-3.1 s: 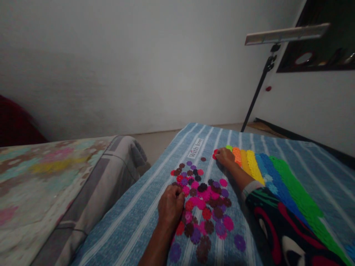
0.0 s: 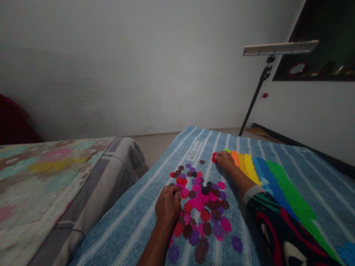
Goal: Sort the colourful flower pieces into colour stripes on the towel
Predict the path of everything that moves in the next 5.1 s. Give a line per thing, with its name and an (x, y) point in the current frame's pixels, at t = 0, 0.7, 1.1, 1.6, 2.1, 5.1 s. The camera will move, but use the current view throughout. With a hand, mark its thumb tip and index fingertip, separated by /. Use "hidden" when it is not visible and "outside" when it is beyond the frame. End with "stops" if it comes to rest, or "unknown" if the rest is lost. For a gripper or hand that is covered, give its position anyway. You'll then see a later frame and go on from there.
red flower piece: (182, 181) (182, 181) (182, 182) (186, 180) (214, 160) (218, 159)
left hand: (176, 192)/(180, 193) (176, 193)/(180, 194) (176, 193)/(180, 194) (176, 192)/(179, 193) (176, 192)/(179, 193) (185, 194)/(187, 195)
right hand: (213, 159)/(216, 158) (198, 169)/(201, 168) (185, 180)/(188, 181) (186, 181)/(190, 182) (213, 160)/(216, 159) outside

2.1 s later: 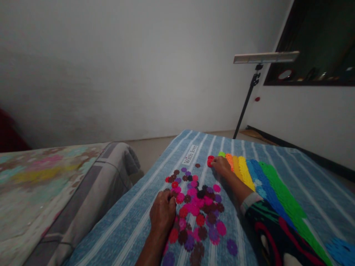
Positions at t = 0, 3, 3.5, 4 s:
red flower piece: hidden (181, 193) (198, 179) (200, 174)
left hand: (171, 198)/(175, 199) (181, 199)/(183, 200) (194, 179)/(199, 179) (198, 174)/(199, 173)
right hand: (208, 163)/(211, 163) outside (260, 237)/(249, 231) (329, 217)/(327, 218)

